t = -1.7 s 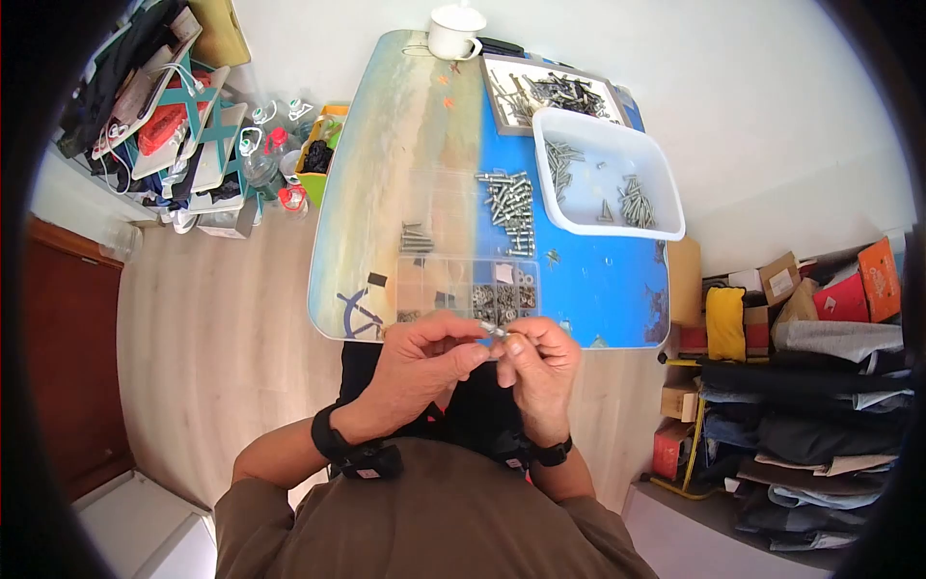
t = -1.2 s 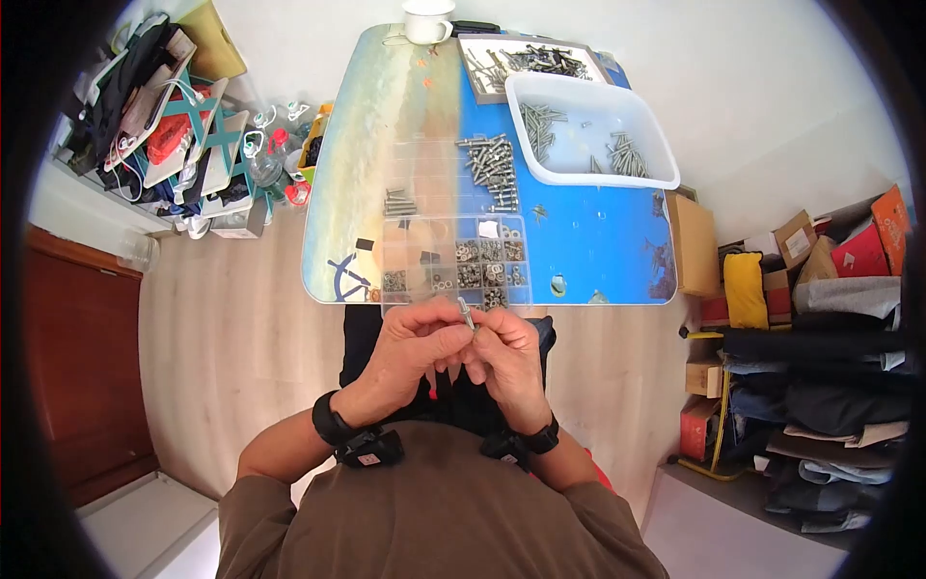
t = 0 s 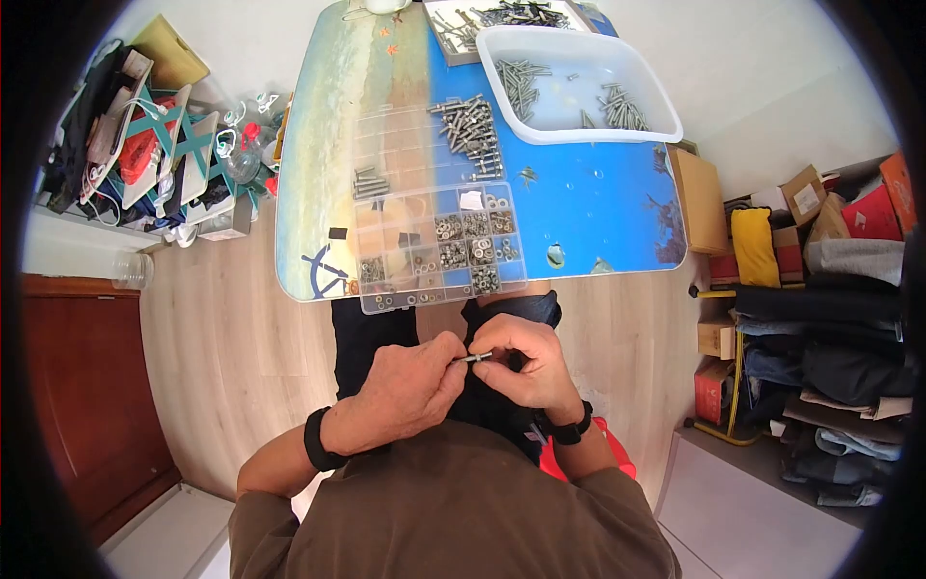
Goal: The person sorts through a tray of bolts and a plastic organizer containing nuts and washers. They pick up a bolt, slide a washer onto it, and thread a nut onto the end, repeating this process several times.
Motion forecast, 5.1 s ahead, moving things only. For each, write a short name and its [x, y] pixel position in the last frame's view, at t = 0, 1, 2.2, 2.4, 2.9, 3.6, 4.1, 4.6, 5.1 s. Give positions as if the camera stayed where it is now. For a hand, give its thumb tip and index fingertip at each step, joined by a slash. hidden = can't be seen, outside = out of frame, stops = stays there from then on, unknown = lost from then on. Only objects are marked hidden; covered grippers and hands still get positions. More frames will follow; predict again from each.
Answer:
silver bolt: [476, 358] [484, 336] [500, 331] [498, 326] [504, 330] [493, 322] hidden hidden hidden
small hex nut: [479, 358] [488, 335] [508, 328] [506, 325] [514, 329] hidden hidden hidden hidden
left hand: [461, 364]/[457, 358] [472, 342]/[464, 346] [484, 333]/[475, 343] [486, 329]/[474, 340] [493, 330]/[479, 341] [493, 334]/[491, 328] [487, 342]/[492, 329] [489, 341]/[488, 328] [489, 335]/[484, 327]
right hand: [475, 364]/[477, 353] [482, 350]/[480, 320] [504, 342]/[501, 315] [508, 339]/[505, 312] [512, 346]/[508, 320] [505, 320]/[504, 321] [502, 325]/[504, 328] [502, 322]/[501, 326] [497, 320]/[498, 328]

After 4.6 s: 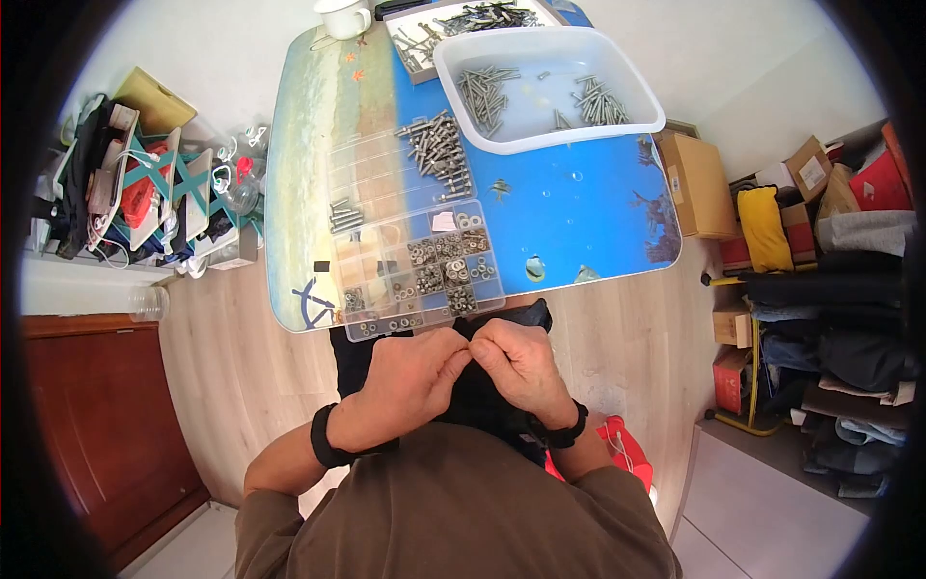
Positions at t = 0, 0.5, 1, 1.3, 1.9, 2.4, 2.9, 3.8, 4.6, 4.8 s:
silver bolt: hidden hidden [451, 344] [405, 322] [398, 308] [420, 339] [430, 336] hidden [342, 193] [342, 188]
left hand: [463, 363]/[460, 351] [461, 358]/[455, 351] [437, 351]/[435, 353] [392, 326]/[395, 322] [383, 314]/[388, 314] [407, 345]/[420, 345] [412, 338]/[424, 333] [390, 307]/[401, 321] [326, 196]/[327, 193] [326, 192]/[328, 187]
right hand: [471, 345]/[475, 348] [466, 344]/[471, 350] [459, 342]/[464, 338] [481, 287]/[486, 274] [474, 280]/[479, 256] [430, 348]/[426, 334] [424, 349]/[417, 325] [411, 327]/[400, 306] [464, 220]/[468, 209] [464, 219]/[466, 209]

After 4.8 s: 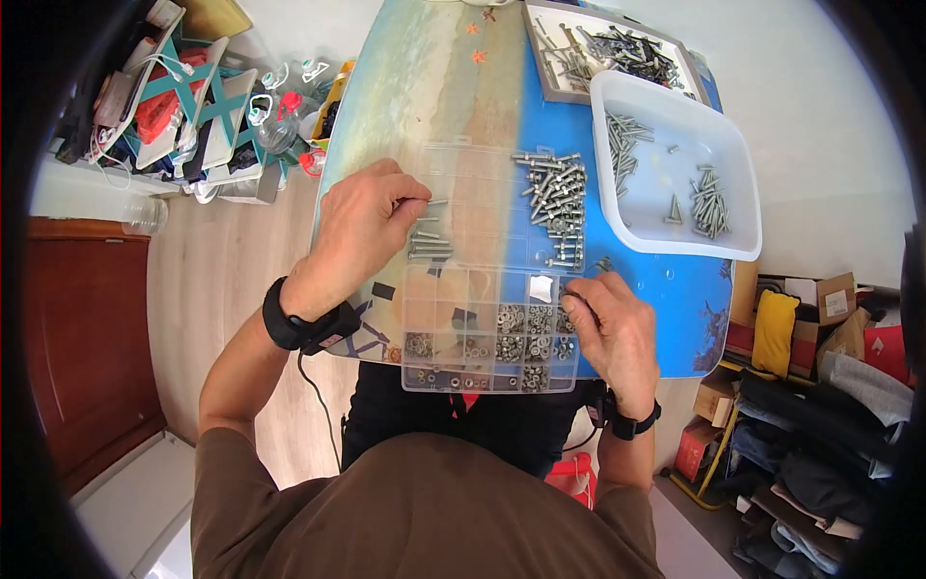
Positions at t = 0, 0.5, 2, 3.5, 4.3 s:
silver bolt: [563, 263] [563, 263] [563, 257] [506, 431] [505, 424]
left hand: [415, 205]/[419, 199] [418, 209]/[425, 204] [342, 253]/[350, 220] [512, 447]/[522, 430] [505, 429]/[502, 427]
right hand: [571, 301]/[576, 291] [581, 284]/[584, 268] [579, 286]/[561, 265] [525, 443]/[533, 437] [521, 431]/[522, 422]

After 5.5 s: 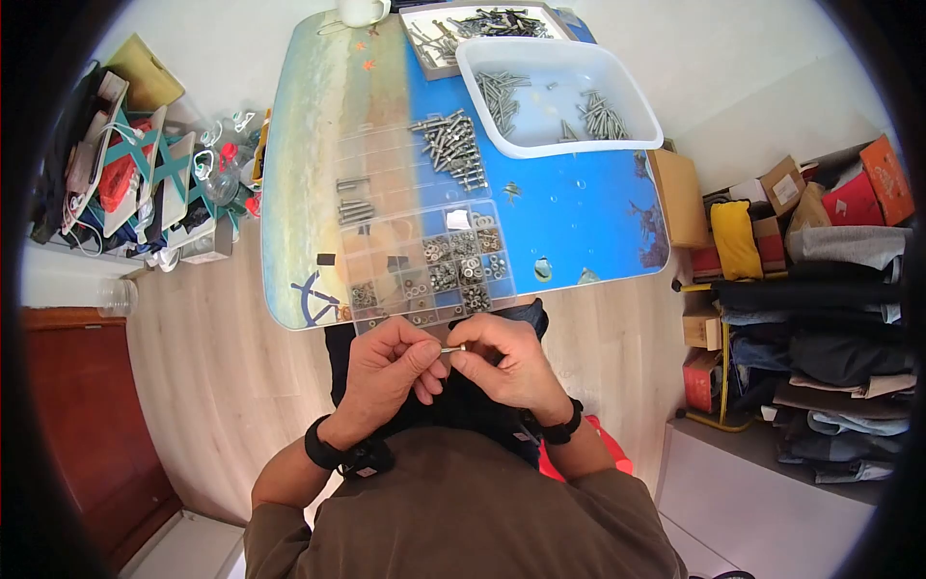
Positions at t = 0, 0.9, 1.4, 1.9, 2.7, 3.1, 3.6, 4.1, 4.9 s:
silver bolt: [451, 349] [456, 346] [447, 347] [421, 319] [440, 328] [448, 341] [332, 205] [357, 181] [362, 160]
small hex nut: [462, 347] [467, 344] [493, 306] [516, 271] hidden hidden hidden hidden hidden
left hand: [431, 343]/[431, 347] [434, 342]/[432, 347] [430, 344]/[428, 348] [396, 314]/[396, 322] [412, 324]/[422, 322] [417, 340]/[426, 332] [313, 216]/[317, 209] [333, 196]/[336, 190] [330, 171]/[344, 148]
right hand: [454, 358]/[451, 340] [459, 347]/[457, 337] [458, 349]/[459, 344] [504, 276]/[507, 266] [430, 345]/[420, 310] [431, 347]/[431, 329] [454, 318]/[454, 306] [491, 247]/[490, 240] [492, 246]/[488, 233]

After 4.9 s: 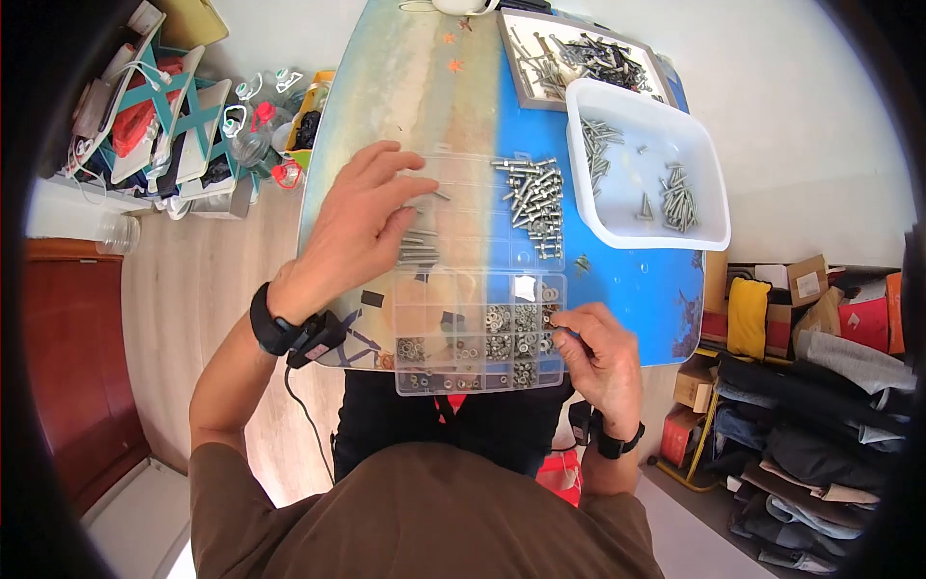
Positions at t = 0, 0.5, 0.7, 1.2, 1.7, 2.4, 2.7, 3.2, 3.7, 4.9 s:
silver bolt: [437, 194] [428, 205] [428, 206] [423, 206] stops
silver bolt: hidden hidden hidden [549, 250] [529, 363] [504, 425] [500, 429] [512, 410] [500, 414] [502, 405]
left hand: [400, 205]/[424, 183] [404, 194]/[408, 193] [400, 201]/[404, 200] [392, 210]/[405, 193] [477, 370]/[489, 339] [490, 435]/[492, 422] [491, 437]/[500, 427] [498, 423]/[498, 411] [491, 423]/[491, 410] [492, 399]/[487, 414]
right hand: [559, 334]/[559, 321] [572, 267]/[566, 252] [564, 266]/[565, 254] [559, 263]/[566, 260] [526, 364]/[521, 358] [505, 430]/[507, 412] [506, 428]/[503, 414] [525, 410]/[520, 402] [513, 413]/[508, 407] [502, 414]/[506, 392]

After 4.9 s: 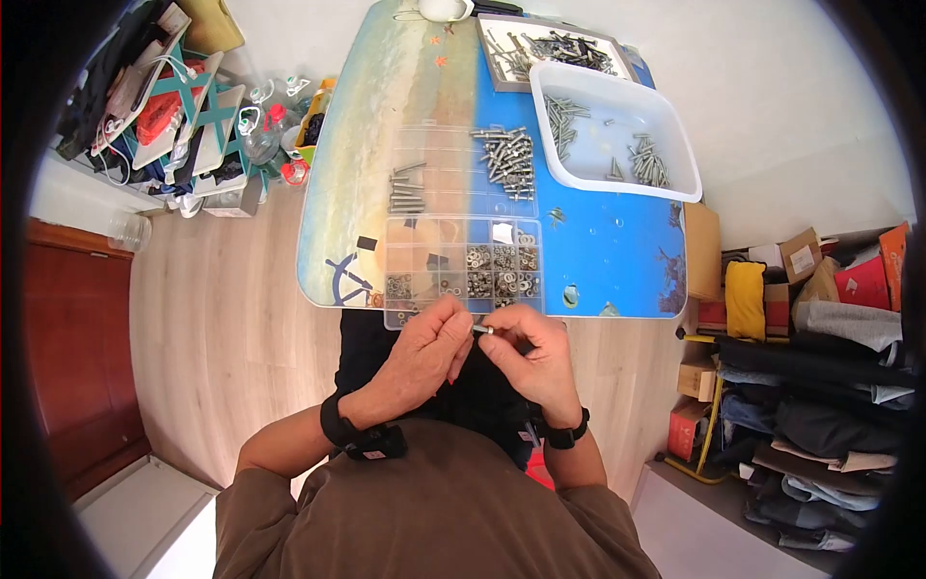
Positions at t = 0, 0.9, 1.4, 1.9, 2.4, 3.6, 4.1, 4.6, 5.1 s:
silver bolt: [482, 329] [478, 329] [484, 327] [485, 321] [486, 305] [408, 261] [406, 260] [404, 258] [399, 250]
left hand: [469, 314]/[466, 336] [471, 312]/[468, 339] [475, 309]/[469, 336] [473, 298]/[463, 331] [473, 286]/[472, 310] [393, 255]/[393, 269] unknown
right hand: [483, 342]/[486, 320] [482, 343]/[485, 329] [486, 335]/[491, 326] [498, 328]/[505, 319] [533, 295]/[546, 276] [536, 248]/[537, 230] [537, 282]/[534, 279] [543, 291]/[543, 287] [538, 280]/[541, 278]

